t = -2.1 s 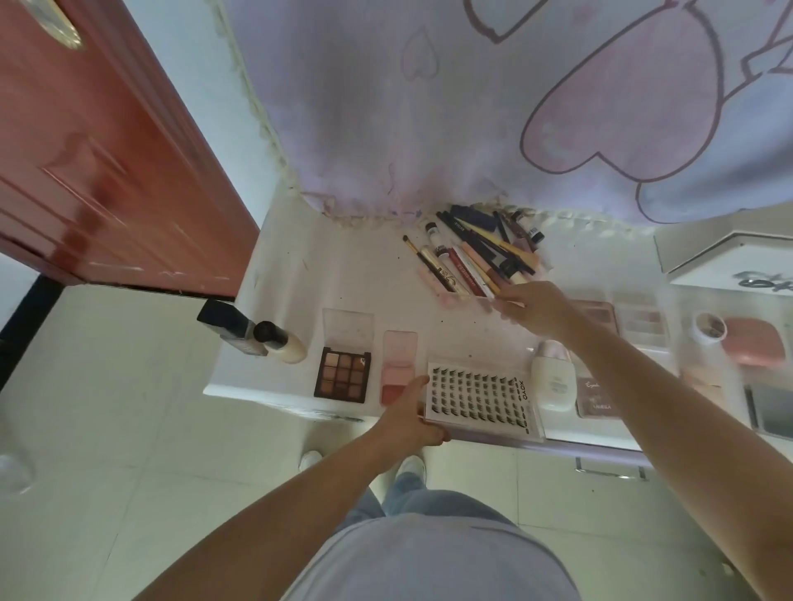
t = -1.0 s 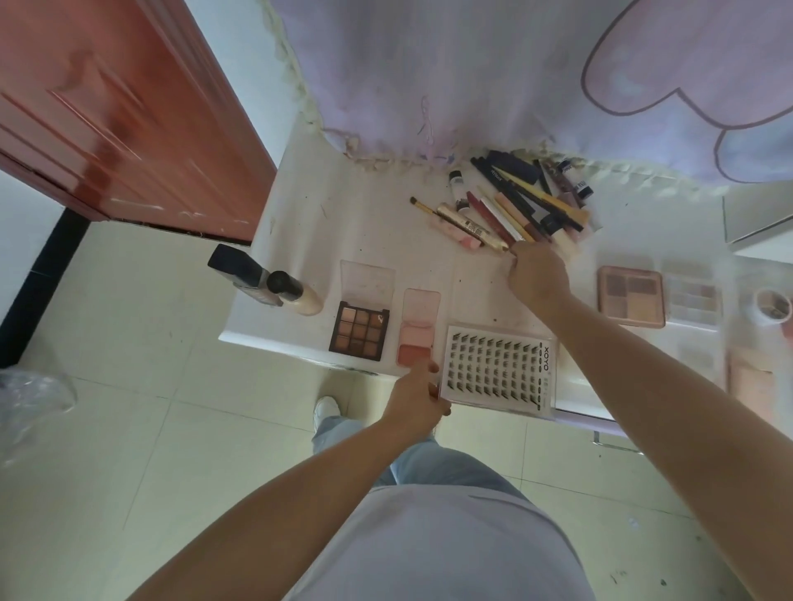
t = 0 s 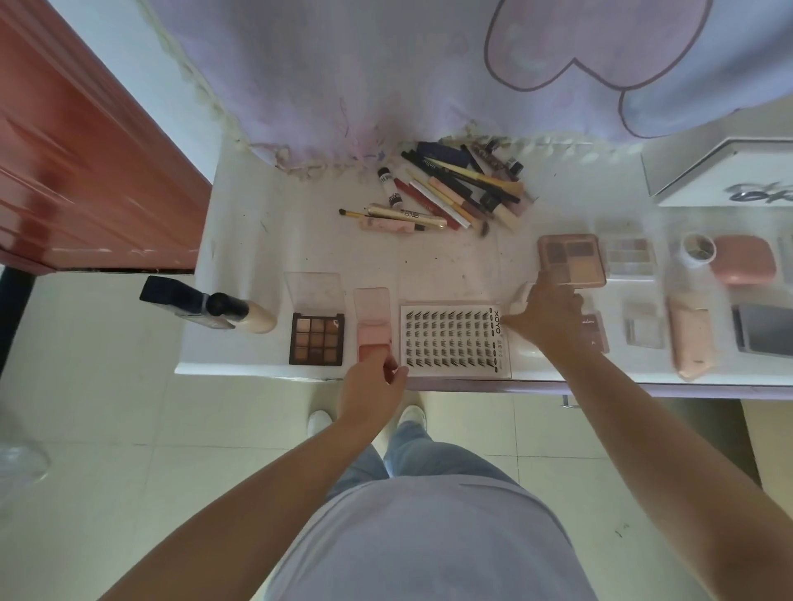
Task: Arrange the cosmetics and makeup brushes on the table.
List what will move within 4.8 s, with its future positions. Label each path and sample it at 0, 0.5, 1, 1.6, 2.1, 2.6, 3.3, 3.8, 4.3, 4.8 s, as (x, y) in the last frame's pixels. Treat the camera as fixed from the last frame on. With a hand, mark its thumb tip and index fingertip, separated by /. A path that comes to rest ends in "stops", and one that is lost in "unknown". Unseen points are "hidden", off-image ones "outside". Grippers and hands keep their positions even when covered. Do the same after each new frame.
white bottle with shiny cap: hidden (537, 320) (495, 389) outside hidden hidden hidden hidden hidden outside
left hand: (405, 364)/(397, 369) (435, 358)/(430, 341) (488, 387)/(470, 314) (487, 525)/(504, 418) unknown
right hand: (499, 321)/(540, 281) (520, 296)/(541, 293) (529, 305)/(528, 334) (705, 434)/(749, 599) unknown

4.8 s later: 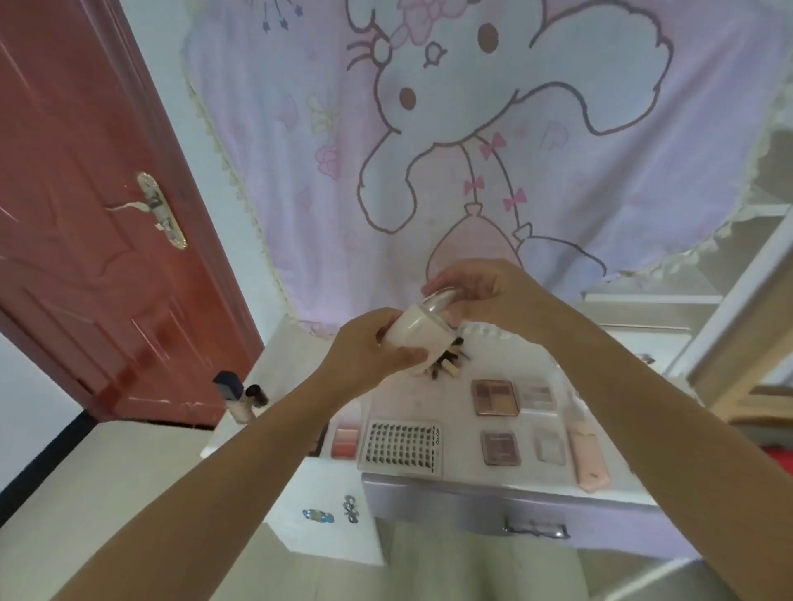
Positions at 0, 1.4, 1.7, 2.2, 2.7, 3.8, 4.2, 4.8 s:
white bottle with shiny cap: (421, 332) (455, 435) stops
small four-color eyeshadow palette: (499, 447) hidden hidden (499, 456) (527, 385) (503, 474) (500, 479) (504, 472)
left hand: (427, 352)/(421, 329) (405, 454)/(405, 434) (407, 452)/(413, 435) (421, 456)/(428, 435) (519, 396)/(521, 357) (493, 485)/(482, 469) (492, 488)/(479, 480) (501, 475)/(491, 466)
right hand: (450, 316)/(426, 291) (456, 433)/(460, 431) (453, 444)/(450, 406) (502, 466)/(491, 435) (529, 405)/(518, 374) (513, 425)/(514, 439) (509, 428)/(500, 434) (548, 462)/(534, 441)

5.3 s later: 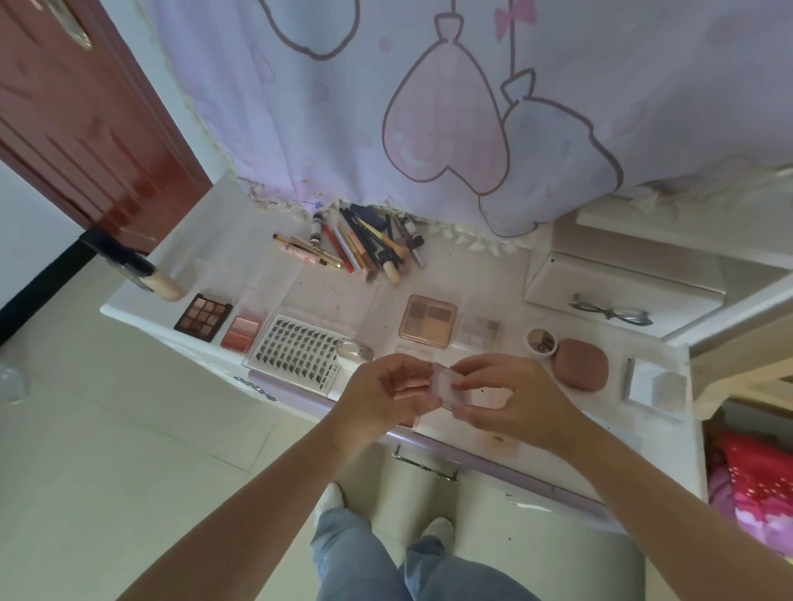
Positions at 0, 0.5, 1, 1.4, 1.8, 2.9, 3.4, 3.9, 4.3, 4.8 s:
small clear highlighter compact: (447, 387) (464, 400) (449, 417) stops
peach cosmetic tube: (499, 440) (499, 440) (499, 440) (499, 440) (499, 422) (564, 308) (532, 331) (508, 410) (503, 431) (507, 426)
left hand: (428, 413)/(434, 382) (436, 421)/(449, 388) (436, 427)/(432, 422) (425, 423)/(425, 418) (463, 421)/(454, 402) (564, 305)/(562, 304) (539, 314)/(540, 326) (497, 405)/(499, 398) (493, 431)/(483, 420) (491, 422)/(474, 423)
right hand: (452, 411)/(445, 383) (478, 389)/(472, 382) (463, 378)/(469, 398) (491, 366)/(496, 352) (493, 384)/(503, 381) (606, 263)/(606, 252) (582, 294)/(587, 289) (525, 373)/(517, 360) (514, 391)/(502, 380) (551, 404)/(546, 387)

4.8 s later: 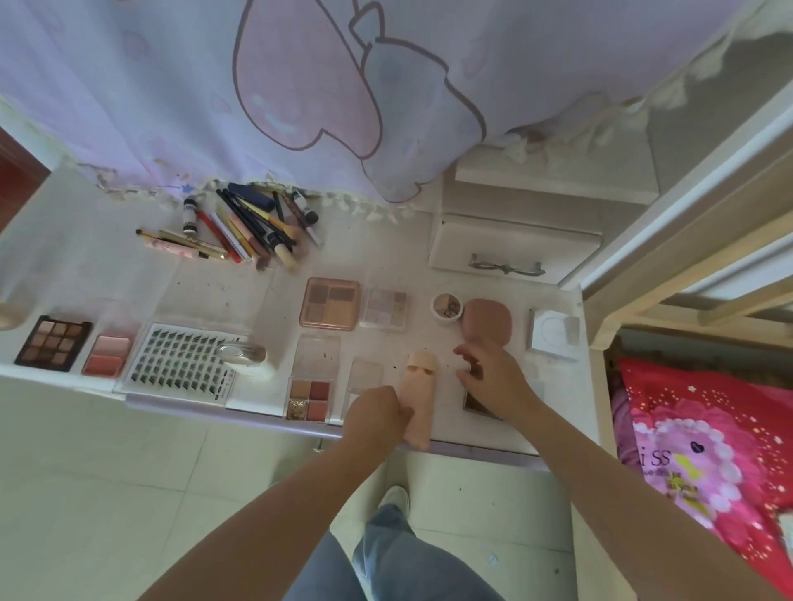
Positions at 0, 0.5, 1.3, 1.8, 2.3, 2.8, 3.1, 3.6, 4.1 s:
rectangular silver powder compact: (498, 393) (501, 396) (480, 399) (473, 462) (478, 452) (502, 408) (505, 410) (506, 413) (513, 414)
left hand: (405, 396)/(390, 400) (387, 390)/(378, 383) (445, 431)/(447, 352) (439, 487)/(446, 388) (441, 458)/(454, 409) (460, 421)/(454, 394) (456, 425)/(445, 403) (446, 426)/(444, 411) (459, 401)/(444, 386)
right hand: (459, 367)/(454, 351) (489, 418)/(502, 365) (471, 421)/(468, 367) (470, 475)/(463, 425) (488, 436)/(480, 407) (493, 363)/(492, 381) (487, 351)/(508, 373) (481, 348)/(502, 367) (553, 367)/(541, 317)

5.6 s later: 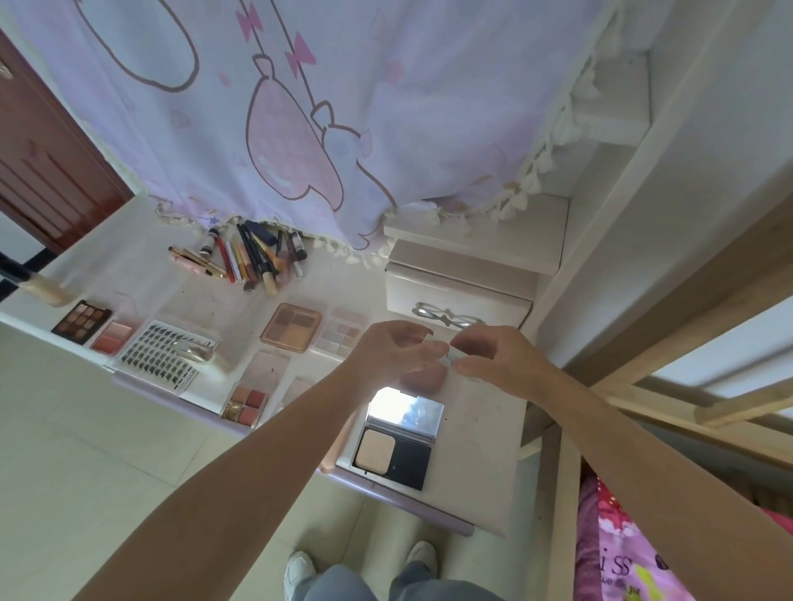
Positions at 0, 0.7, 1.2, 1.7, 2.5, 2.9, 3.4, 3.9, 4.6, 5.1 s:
rectangular silver powder compact: (392, 455) (392, 455) (392, 455) (392, 455) (391, 444) (391, 444) (386, 429) stops
square silver contour compact: (446, 351) (490, 351) (468, 470) (470, 474) (460, 476) (460, 476) (462, 476) (456, 463) stops
rounded pink compact: (424, 377) (424, 377) (424, 377) (424, 377) (424, 377) (424, 377) (424, 377) (424, 377) (426, 354) (395, 239)
left hand: (443, 347)/(438, 338) (469, 367)/(464, 333) (455, 496)/(456, 434) (453, 480)/(450, 444) (375, 508)/(379, 492) (377, 509)/(378, 491) (427, 535)/(422, 512) (420, 522)/(413, 498) (360, 348)/(366, 326) (395, 270)/(411, 227)
right hand: (443, 361)/(438, 360) (490, 340)/(480, 349) (485, 406)/(483, 422) (482, 417)/(476, 418) (399, 399)/(399, 401) (409, 397)/(422, 407) (493, 417)/(485, 412) (486, 409)/(478, 398) (416, 380)/(423, 344) (395, 270)/(400, 225)

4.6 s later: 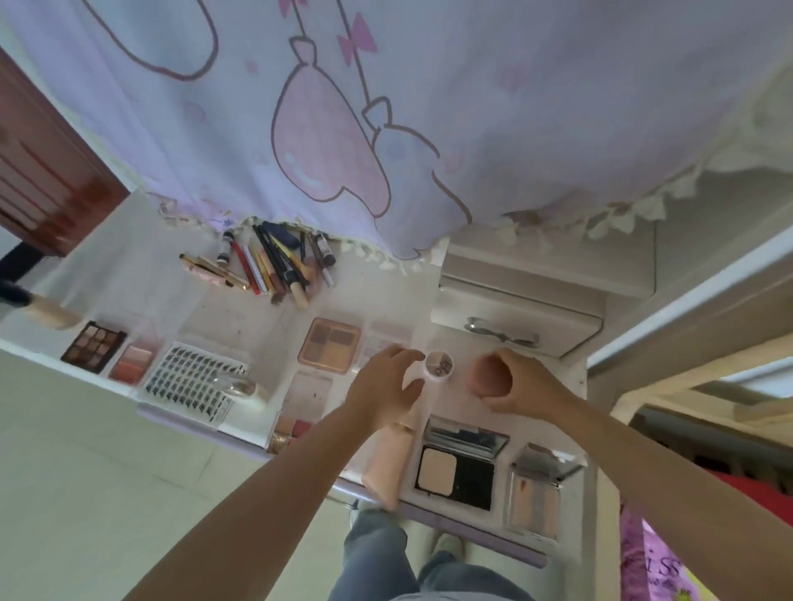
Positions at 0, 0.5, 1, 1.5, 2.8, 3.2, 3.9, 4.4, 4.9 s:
rounded pink compact: (488, 375) (497, 276) (510, 307) (494, 361) (521, 388) stops
small round white jar: (437, 366) (437, 366) (437, 366) hidden (435, 363) (428, 321) (437, 234) (449, 237) (450, 241)
left hand: (421, 375)/(423, 347) (482, 304)/(498, 252) (482, 322)/(530, 274) (467, 379)/(503, 342) (388, 344)/(391, 336) (401, 302)/(400, 273) (433, 204)/(416, 222) (441, 209)/(447, 221) (441, 211)/(446, 228)
right hand: (479, 404)/(480, 363) (487, 307)/(489, 252) (560, 279)/(530, 286) (558, 335)/(552, 335) (434, 374)/(432, 362) (428, 300)/(412, 314) (454, 199)/(417, 232) (472, 201)/(432, 236) (467, 214)/(443, 246)

